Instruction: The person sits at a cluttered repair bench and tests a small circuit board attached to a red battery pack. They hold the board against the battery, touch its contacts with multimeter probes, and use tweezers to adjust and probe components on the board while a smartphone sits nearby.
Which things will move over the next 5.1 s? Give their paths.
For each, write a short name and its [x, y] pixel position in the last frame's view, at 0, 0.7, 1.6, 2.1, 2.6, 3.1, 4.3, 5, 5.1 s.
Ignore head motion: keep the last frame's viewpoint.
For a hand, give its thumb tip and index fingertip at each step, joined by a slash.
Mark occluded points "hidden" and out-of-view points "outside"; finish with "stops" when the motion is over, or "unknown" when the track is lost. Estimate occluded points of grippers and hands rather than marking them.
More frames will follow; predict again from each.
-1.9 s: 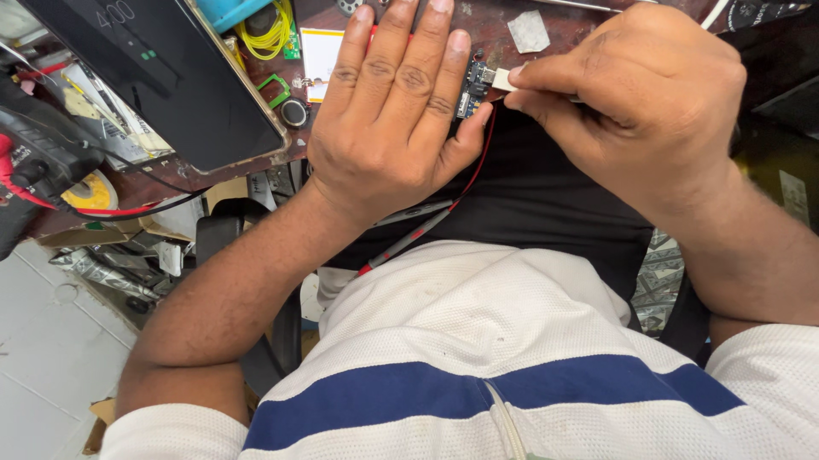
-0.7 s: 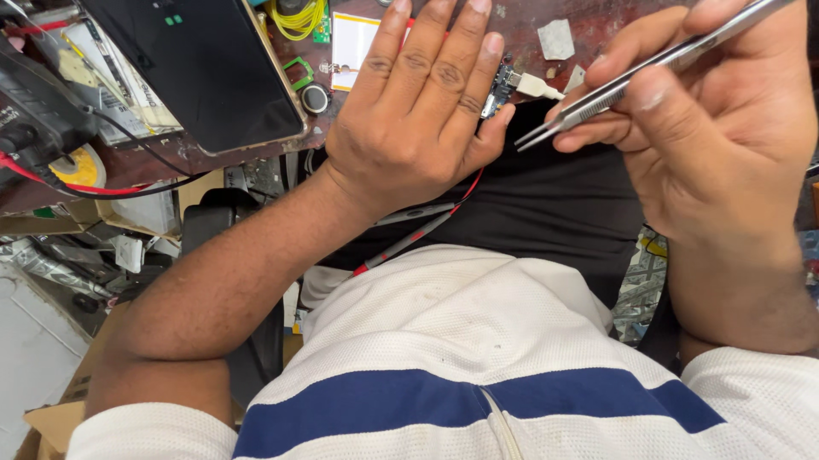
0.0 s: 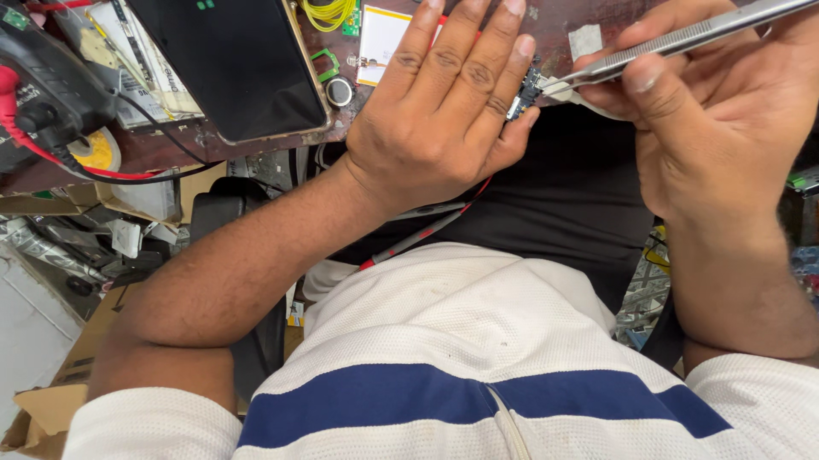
metal tweezers: [685, 40] [685, 46] [683, 67] [678, 61] [678, 78] [672, 78] [664, 32] [603, 19] [616, 20]
small circuit board with attached battery: [523, 93] [526, 91] [526, 90] [526, 89] [526, 90] [527, 90] [528, 90] [484, 87] [490, 92]
left hand: [496, 113]/[505, 42] [497, 115]/[507, 43] [490, 114]/[507, 43] [488, 115]/[505, 41] [485, 116]/[506, 41] [485, 115]/[505, 41] [499, 113]/[498, 43] [483, 108]/[476, 44] [494, 108]/[485, 43]
right hand: [641, 54]/outside [620, 71]/[731, 17] [605, 78]/[720, 44] [594, 78]/[717, 30] [588, 81]/[716, 41] [594, 88]/[717, 44] [630, 46]/[640, 37] [546, 64]/outside [552, 58]/outside

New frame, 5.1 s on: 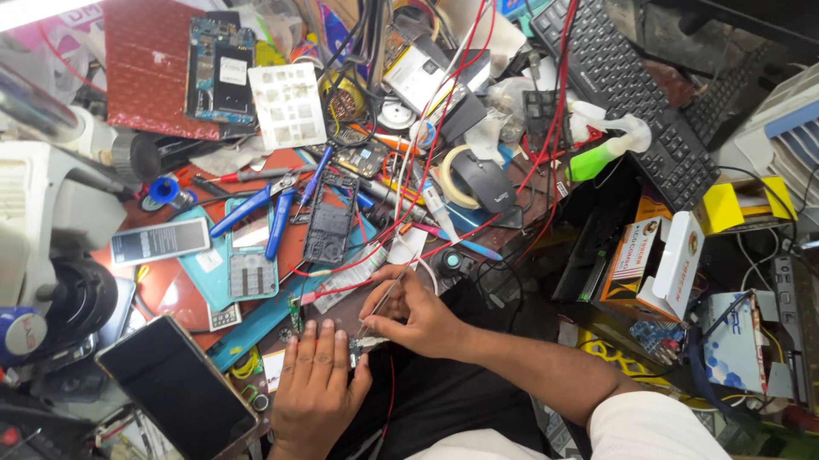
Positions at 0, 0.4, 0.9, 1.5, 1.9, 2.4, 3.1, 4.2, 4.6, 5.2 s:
metal tweezers: [385, 296] [413, 282] [413, 281] [410, 288] [407, 294] [412, 300] [411, 301] [415, 300] [413, 300] [394, 312]
small circuit board with attached battery: [353, 350] [365, 350] [361, 343] [366, 338] [366, 338] [368, 338] [369, 337] [367, 338] [367, 338] [352, 343]
right hand: [372, 321]/[373, 278] [398, 307]/[409, 267] [403, 304]/[410, 266] [399, 311]/[399, 278] [395, 313]/[399, 274] [396, 318]/[394, 290] [394, 317]/[400, 287] [393, 319]/[396, 292] [390, 318]/[395, 288] [368, 328]/[379, 300]

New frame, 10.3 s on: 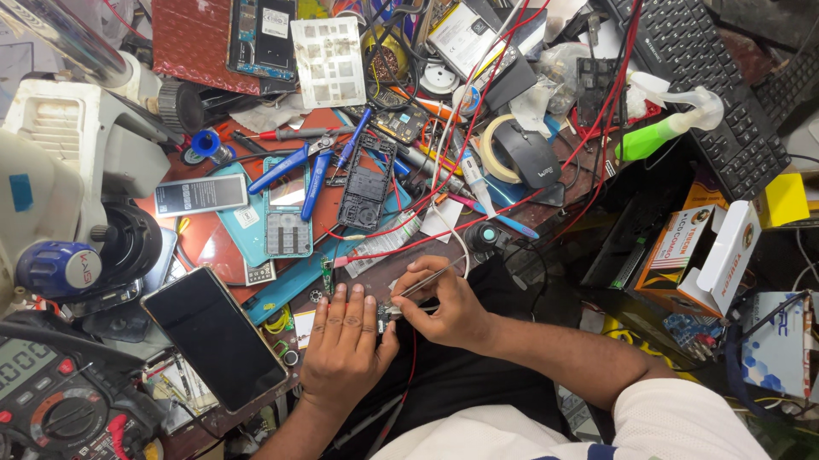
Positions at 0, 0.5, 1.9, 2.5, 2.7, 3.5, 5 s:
metal tweezers: [421, 284] [422, 281] [420, 283] [420, 283] [420, 283] [420, 283] [430, 267]
right hand: [399, 303]/[414, 267] [398, 302]/[414, 266] [398, 302]/[412, 266] [398, 302]/[412, 266] [398, 301]/[412, 266] [400, 302]/[414, 266] [413, 288]/[427, 246]

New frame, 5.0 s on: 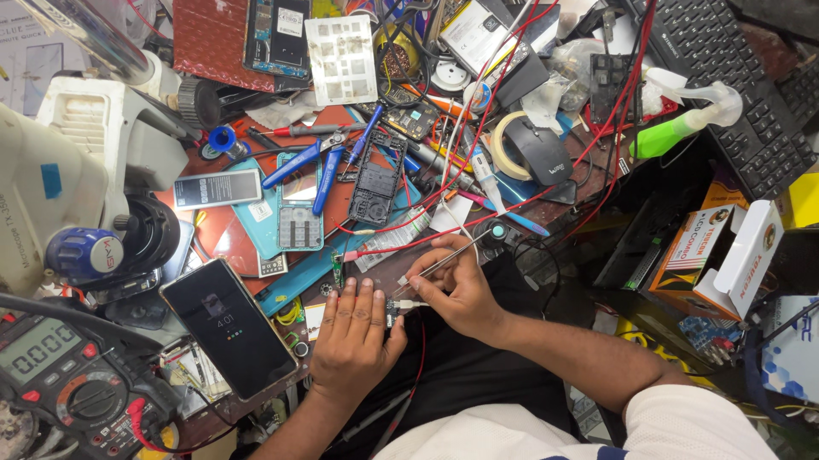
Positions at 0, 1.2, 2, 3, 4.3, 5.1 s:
small circuit board with attached battery: [390, 312] [401, 299] [403, 299] [401, 301] [389, 313] [392, 315]
right hand: [420, 284]/[435, 243] [439, 279]/[451, 238] [435, 281]/[443, 240] [422, 285]/[437, 248] [401, 297]/[415, 264] [417, 280]/[432, 248]

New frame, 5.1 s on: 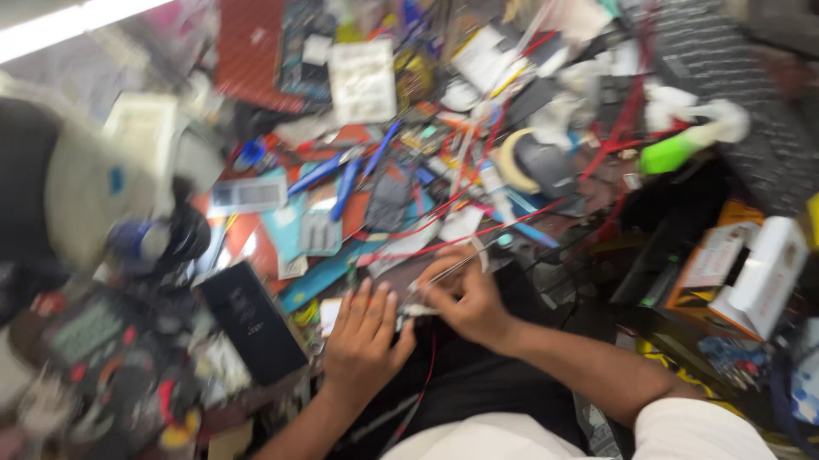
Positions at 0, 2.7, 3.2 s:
metal tweezers: [454, 266] [391, 300] [391, 300]
left hand: [407, 323]/[391, 294] outside [414, 346]/[398, 329]
right hand: [426, 287]/[441, 256] [426, 327]/[425, 323] [419, 326]/[420, 290]

